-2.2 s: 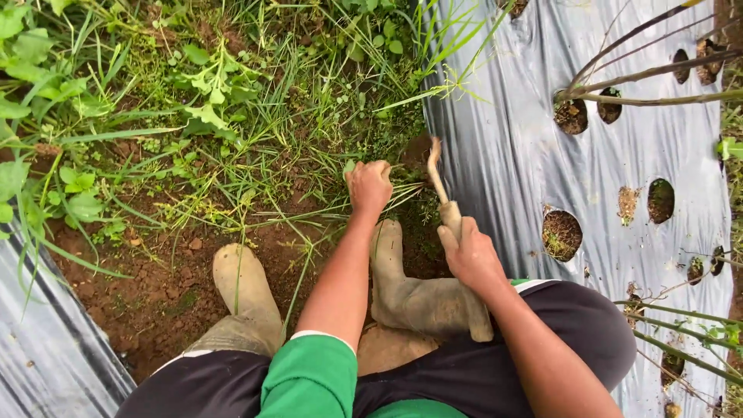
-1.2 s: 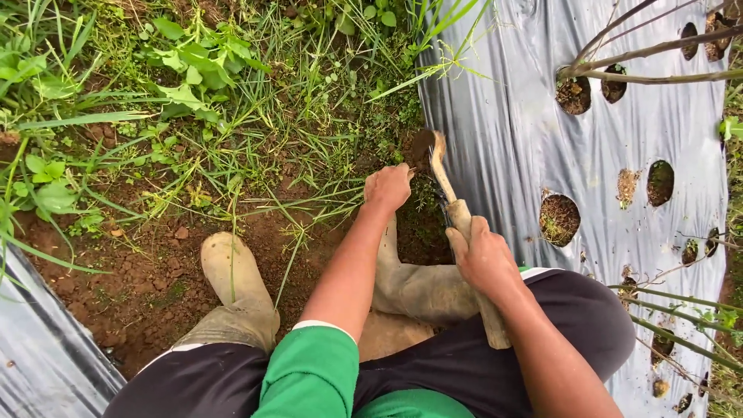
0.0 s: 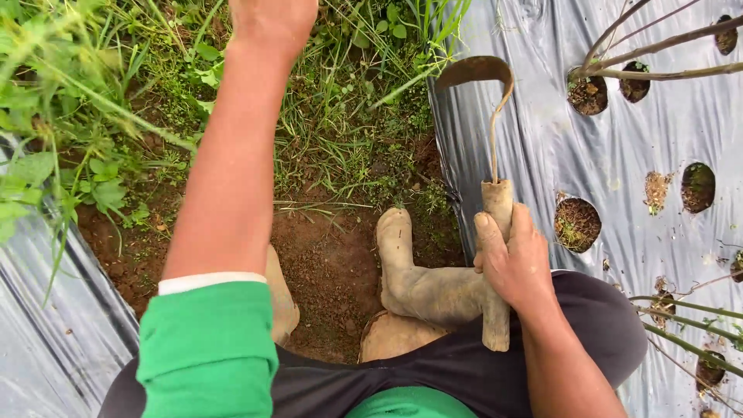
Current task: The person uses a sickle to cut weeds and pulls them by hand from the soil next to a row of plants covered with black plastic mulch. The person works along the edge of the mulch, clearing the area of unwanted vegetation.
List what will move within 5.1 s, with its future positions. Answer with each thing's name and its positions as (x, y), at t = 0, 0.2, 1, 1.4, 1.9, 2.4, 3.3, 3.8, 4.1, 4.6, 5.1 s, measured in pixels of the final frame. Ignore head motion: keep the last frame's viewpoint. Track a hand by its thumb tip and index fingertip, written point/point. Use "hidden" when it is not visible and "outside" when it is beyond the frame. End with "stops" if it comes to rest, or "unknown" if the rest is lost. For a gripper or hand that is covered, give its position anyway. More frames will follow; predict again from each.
sickle with wooden handle: (496, 176) (513, 178) (509, 94) stops
long grass clump with roots: (139, 29) (172, 34) (260, 46) stops
right hand: (477, 218)/(490, 235) (491, 219)/(497, 241) (494, 139)/(499, 146) (493, 128)/(499, 135) stops

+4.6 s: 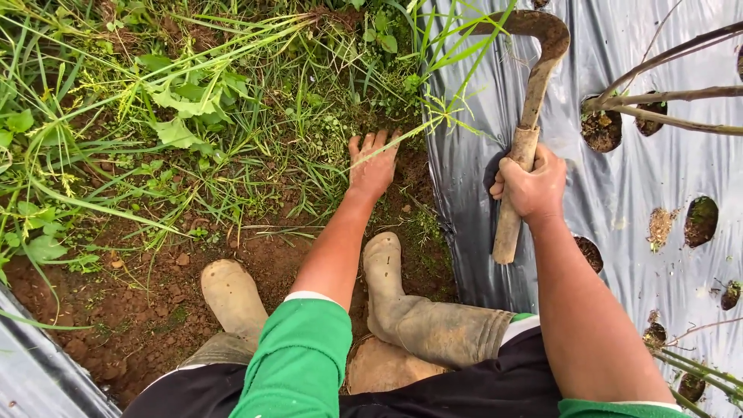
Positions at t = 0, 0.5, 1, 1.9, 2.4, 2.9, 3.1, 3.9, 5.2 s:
left hand: (389, 160)/(397, 137) (371, 135)/(373, 133) (381, 144)/(382, 145) (396, 138)/(396, 134) (415, 147)/(411, 142) (304, 104)/(305, 91) (369, 119)/(374, 99) (409, 123)/(401, 115) (383, 94)/(392, 101)

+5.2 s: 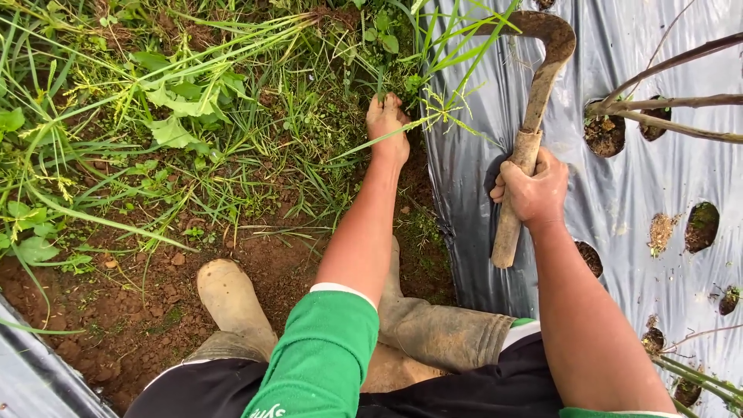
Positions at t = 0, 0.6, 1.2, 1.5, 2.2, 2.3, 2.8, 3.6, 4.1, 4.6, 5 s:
sickle with wooden handle: (529, 129) (529, 128) (528, 139) (528, 145) (524, 156) (525, 156) (523, 147) (527, 121) (533, 127) (498, 192) (367, 265)
long grass clump with roots: (230, 45) (230, 45) (230, 45) (230, 45) (230, 45) (230, 45) (230, 45) (230, 45) (212, 38) (130, 137) (130, 137)
left hand: (386, 94)/(395, 101) (226, 83)/(229, 78) (405, 191)/(388, 160) (385, 177)/(389, 181) (419, 218)/(421, 218) (407, 213)/(410, 210) (313, 140)/(305, 96) (276, 94)/(282, 93) (186, 82)/(207, 23) outside/(243, 336) (268, 408)/(261, 336)
right hand: (510, 165)/(514, 175) (511, 167)/(512, 166) (513, 171)/(513, 170) (510, 178)/(512, 180) (511, 180)/(513, 179) (511, 181)/(514, 181) (509, 175)/(510, 175) (507, 163)/(511, 168) (513, 167)/(515, 167) (459, 226)/(467, 210) (354, 274)/(355, 275)

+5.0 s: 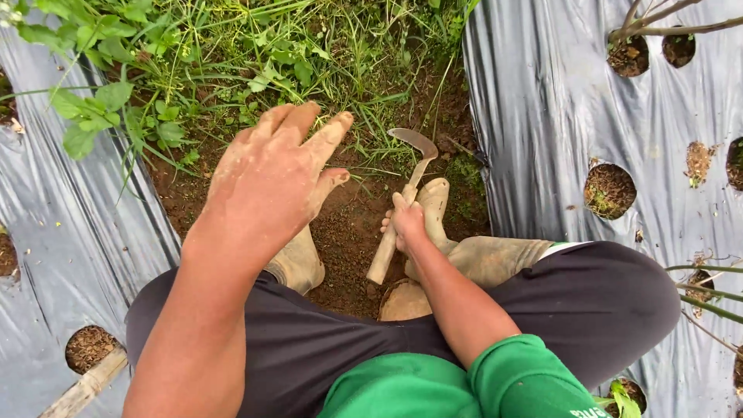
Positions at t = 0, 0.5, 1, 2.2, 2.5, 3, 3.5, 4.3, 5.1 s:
sickle with wooden handle: (410, 192) (414, 194) (402, 198) (405, 176) (417, 157) (408, 175) (413, 184) (427, 170) (399, 192)
left hand: (340, 175)/(340, 115) (309, 171)/(309, 108) (305, 170)/(305, 108) (305, 169)/(306, 112) (307, 170)/(309, 110) (308, 172)/(309, 110) (305, 174)/(305, 112) stops
right hand: (398, 197)/(398, 203) (392, 213)/(391, 211) (382, 207)/(382, 212) (389, 180)/(396, 189) (402, 163)/(404, 174) (389, 187)/(402, 193) (395, 196)/(403, 205) (406, 178)/(415, 184) (381, 194)/(384, 203)

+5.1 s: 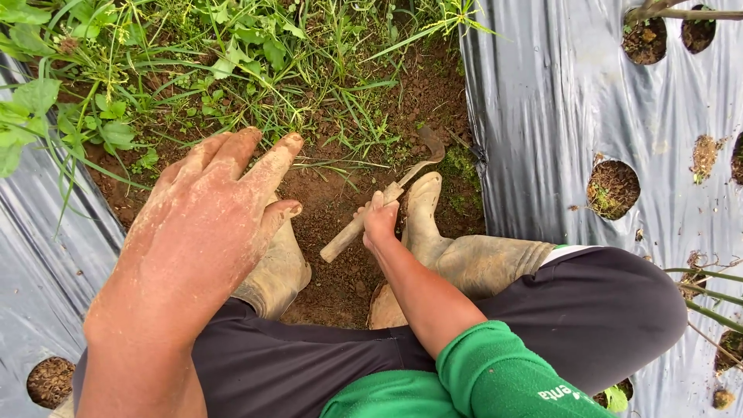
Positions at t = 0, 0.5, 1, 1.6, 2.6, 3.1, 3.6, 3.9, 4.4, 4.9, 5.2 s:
sickle with wooden handle: (395, 189) (382, 201) (380, 188) (379, 196) (377, 208) (391, 202) (416, 171) (524, 81) (560, 55) stops
left hand: (289, 212)/(286, 139) (287, 215)/(285, 147) (272, 226)/(269, 156) (261, 220)/(256, 150) (272, 211)/(269, 141) (278, 213)/(273, 142) (297, 191)/(295, 159) (337, 191)/(335, 182) (385, 162)/(398, 142) (387, 152)/(389, 151) (364, 130)/(361, 130)
right hand: (375, 192)/(378, 201) (364, 201)/(367, 208) (361, 193)/(362, 195) (363, 207)/(367, 209) (366, 222)/(367, 227) (374, 226)/(381, 223) (399, 200)/(409, 197) (508, 110)/(532, 106) (552, 83)/(559, 86) stops

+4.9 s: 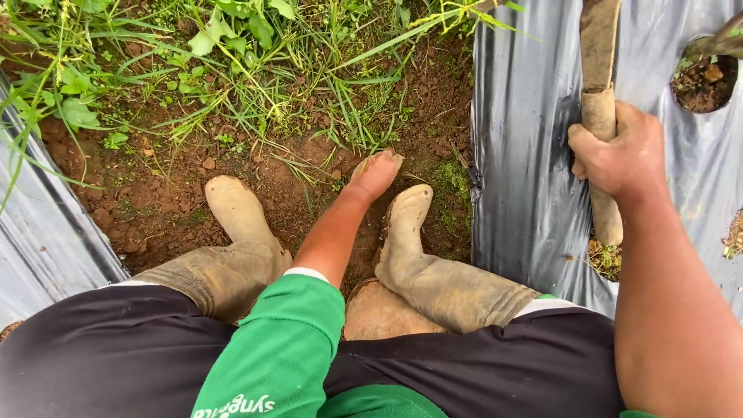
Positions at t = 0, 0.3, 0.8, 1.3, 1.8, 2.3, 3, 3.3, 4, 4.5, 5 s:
sickle with wooden handle: (598, 96) (598, 94) (595, 88) (601, 86) (599, 86) (597, 82) (595, 84) (599, 87) (586, 95) (456, 122) (418, 112)
small handful of grass weeds: hidden (359, 122) (354, 112) (344, 124) (318, 149) (312, 144) (302, 134) (305, 136) hidden hidden hidden
left hand: (389, 165)/(392, 164) (366, 139)/(364, 137) (367, 151)/(372, 111) (348, 134)/(347, 120) (317, 166)/(319, 152) (346, 173)/(316, 141) (298, 147)/(300, 128) (307, 159)/(312, 131) outside (122, 135)/(177, 108) (99, 180)/(135, 111)
right hand: (582, 134)/(589, 140) (583, 133)/(589, 141) (582, 133)/(588, 139) (587, 133)/(592, 137) (586, 132)/(594, 137) (584, 129)/(590, 132) (583, 131)/(588, 132) (585, 132)/(589, 135) (574, 138)/(574, 141) (438, 153)/(450, 154) (393, 123)/(411, 137)

